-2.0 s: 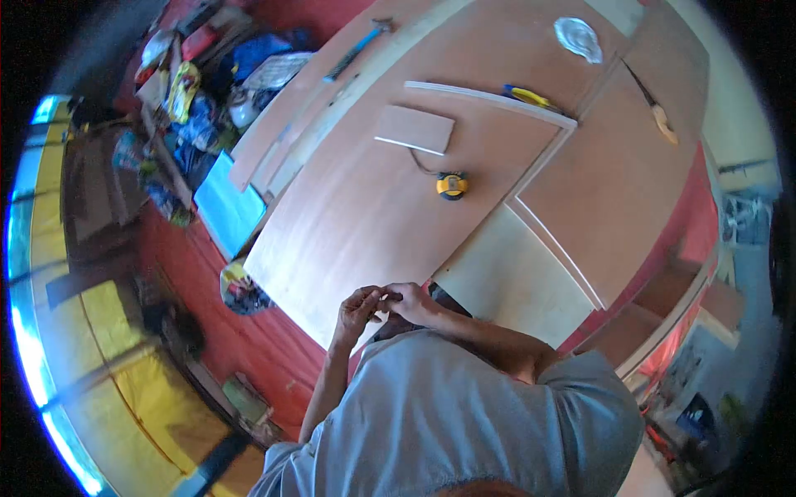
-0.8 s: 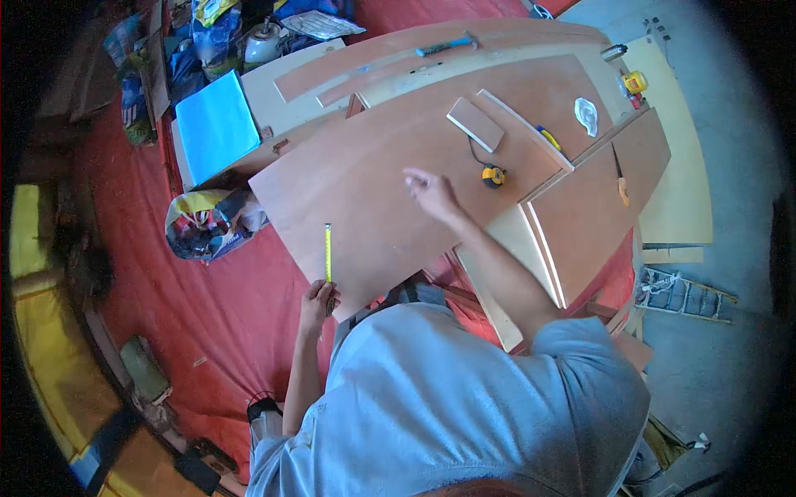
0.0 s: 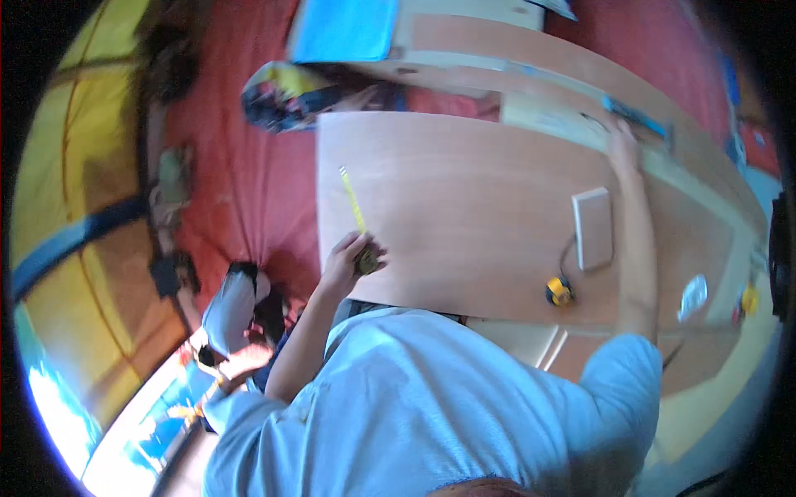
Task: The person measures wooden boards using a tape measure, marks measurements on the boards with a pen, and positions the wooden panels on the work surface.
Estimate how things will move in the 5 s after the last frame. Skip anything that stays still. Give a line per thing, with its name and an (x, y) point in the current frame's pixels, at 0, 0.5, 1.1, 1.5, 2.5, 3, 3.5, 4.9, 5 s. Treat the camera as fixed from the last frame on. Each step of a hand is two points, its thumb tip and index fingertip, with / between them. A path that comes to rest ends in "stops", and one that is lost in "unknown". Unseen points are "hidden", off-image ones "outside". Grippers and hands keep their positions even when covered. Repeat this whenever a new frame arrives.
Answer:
black and yellow-green tape measure: (366, 260) (401, 151) (402, 120) (466, 139) (598, 191) (597, 190) (596, 190) (590, 194) (590, 194)
white and black pen: (595, 121) (620, 136) (551, 239) (563, 218) (540, 137) (511, 134) (495, 128) stops
left hand: (366, 235)/(372, 238) (377, 137)/(390, 133) (377, 111)/(386, 106) (436, 125)/(449, 121) (581, 161)/(595, 169) (582, 156)/(597, 170) (582, 151)/(599, 171) (585, 148)/(599, 178) (585, 149)/(599, 178)
right hand: (611, 134)/(609, 121) (615, 146)/(621, 142) (543, 228)/(540, 224) (564, 203)/(553, 204) (510, 132)/(510, 130) (484, 130)/(487, 126) (468, 125)/(472, 122) stops

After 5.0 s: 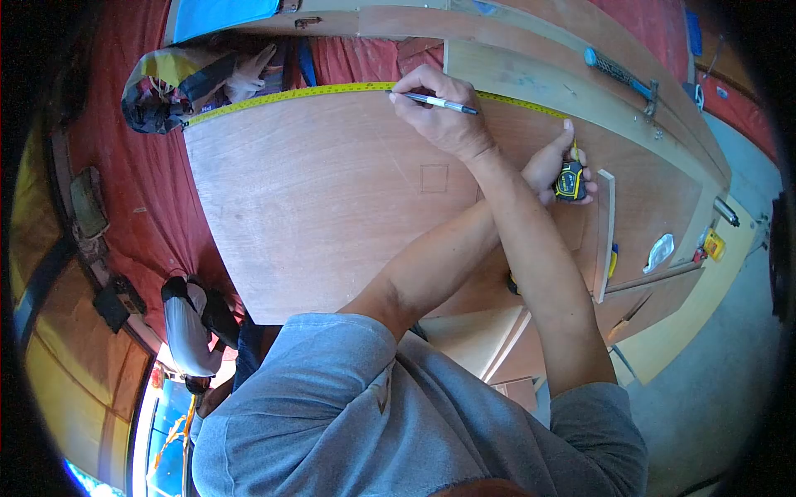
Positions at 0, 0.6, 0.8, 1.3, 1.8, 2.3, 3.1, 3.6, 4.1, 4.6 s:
black and yellow-green tape measure: (570, 181) (570, 181) (570, 182) (569, 182) (569, 182) (569, 182) (462, 230) (349, 308) (411, 357) (422, 346)
white and black pen: (435, 101) (436, 100) (437, 101) (437, 101) (435, 100) (435, 102) (499, 222) (367, 336) (426, 364) (431, 352)
left hand: (564, 121)/(582, 162) (564, 121)/(581, 161) (564, 121)/(581, 161) (563, 121)/(582, 163) (564, 122)/(581, 163) (563, 122)/(582, 163) (425, 193)/(469, 195) (341, 285)/(361, 286) (405, 351)/(417, 348) (414, 337)/(426, 333)
right hand: (396, 96)/(406, 92) (396, 97)/(407, 92) (396, 97)/(406, 91) (395, 95)/(404, 93) (395, 95)/(404, 92) (395, 95)/(403, 92) (477, 199)/(487, 174) (339, 332)/(342, 307) (411, 357)/(408, 346) (417, 348)/(415, 337)

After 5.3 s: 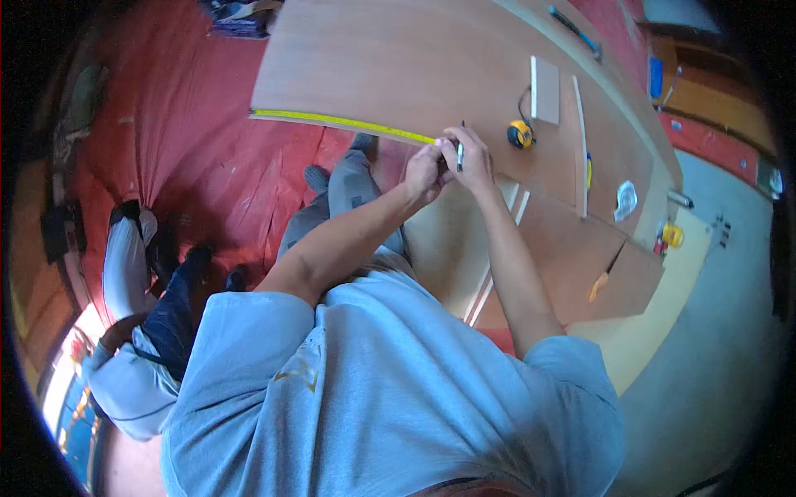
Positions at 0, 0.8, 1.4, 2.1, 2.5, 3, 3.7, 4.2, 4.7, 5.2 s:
black and yellow-green tape measure: (445, 154) (475, 172) (479, 176) (478, 177) (474, 176) stops
white and black pen: (460, 149) (442, 143) (450, 146) (437, 148) (428, 142) stops
left hand: (442, 141)/(453, 142) (461, 151)/(470, 155) (466, 156)/(472, 161) (462, 154)/(472, 158) (460, 148)/(467, 158) (462, 152)/(464, 158) (462, 148)/(468, 162) (460, 149)/(468, 161) (461, 153)/(466, 162) (459, 153)/(462, 159)
right hand: (447, 140)/(450, 133) (423, 144)/(421, 138) (431, 146)/(433, 140) (422, 149)/(422, 139) (411, 143)/(412, 136) stops

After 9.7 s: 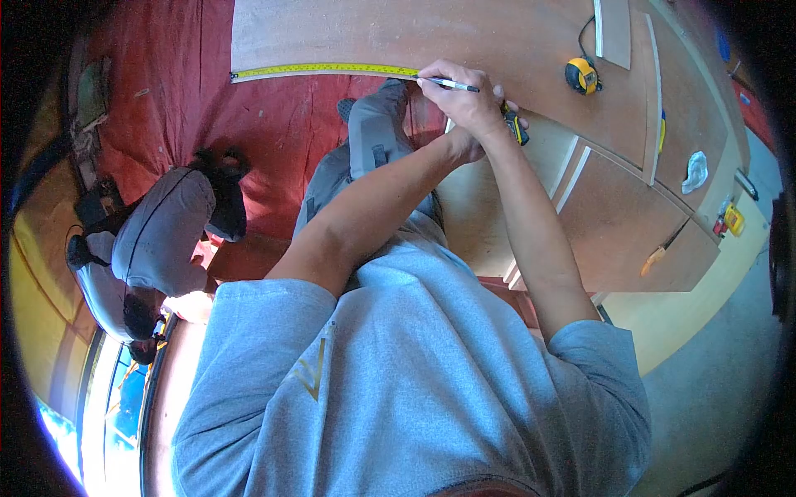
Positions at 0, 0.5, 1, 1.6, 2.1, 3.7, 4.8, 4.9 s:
black and yellow-green tape measure: (515, 127) (515, 127) (515, 126) (515, 127) (515, 126) (517, 125) (487, 128) (484, 128)
white and black pen: (450, 83) (450, 83) (450, 83) (449, 83) (450, 83) (450, 82) (497, 92) (523, 105)
left hand: (498, 93)/(502, 97) (498, 94)/(500, 98) (500, 91)/(503, 98) (501, 92)/(506, 104) (501, 91)/(506, 102) (499, 92)/(504, 101) (494, 79)/(514, 96) (474, 76)/(500, 99)
right hand: (423, 83)/(426, 76) (423, 84)/(426, 76) (423, 83)/(426, 75) (422, 83)/(425, 75) (422, 83)/(425, 75) (423, 82)/(425, 75) (459, 85)/(459, 79) (486, 91)/(485, 85)

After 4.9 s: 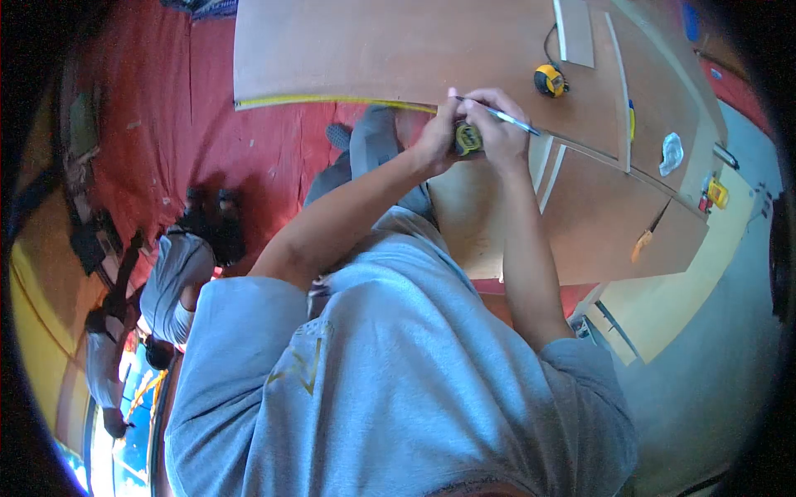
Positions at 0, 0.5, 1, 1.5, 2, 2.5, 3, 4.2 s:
black and yellow-green tape measure: (468, 139) (254, 166) (494, 125) (586, 124) stops
white and black pen: (500, 114) (485, 158) (496, 136) (634, 135) (627, 112) (430, 91) (392, 87) (405, 89)
long narrow wooden strip: (622, 89) (622, 89) (622, 89) (616, 87) (577, 22) outside stops
left hand: (455, 94)/(480, 112) (234, 131)/(256, 133) (457, 71)/(461, 91) (323, 65)/(321, 61) (408, 26)/(408, 16) outside outside outside
right hand: (468, 106)/(466, 101) (473, 139)/(471, 124) (481, 123)/(512, 104) (631, 129)/(642, 126) (618, 93)/(623, 90) (404, 92)/(440, 53) (390, 88)/(404, 61) (400, 83)/(426, 61)

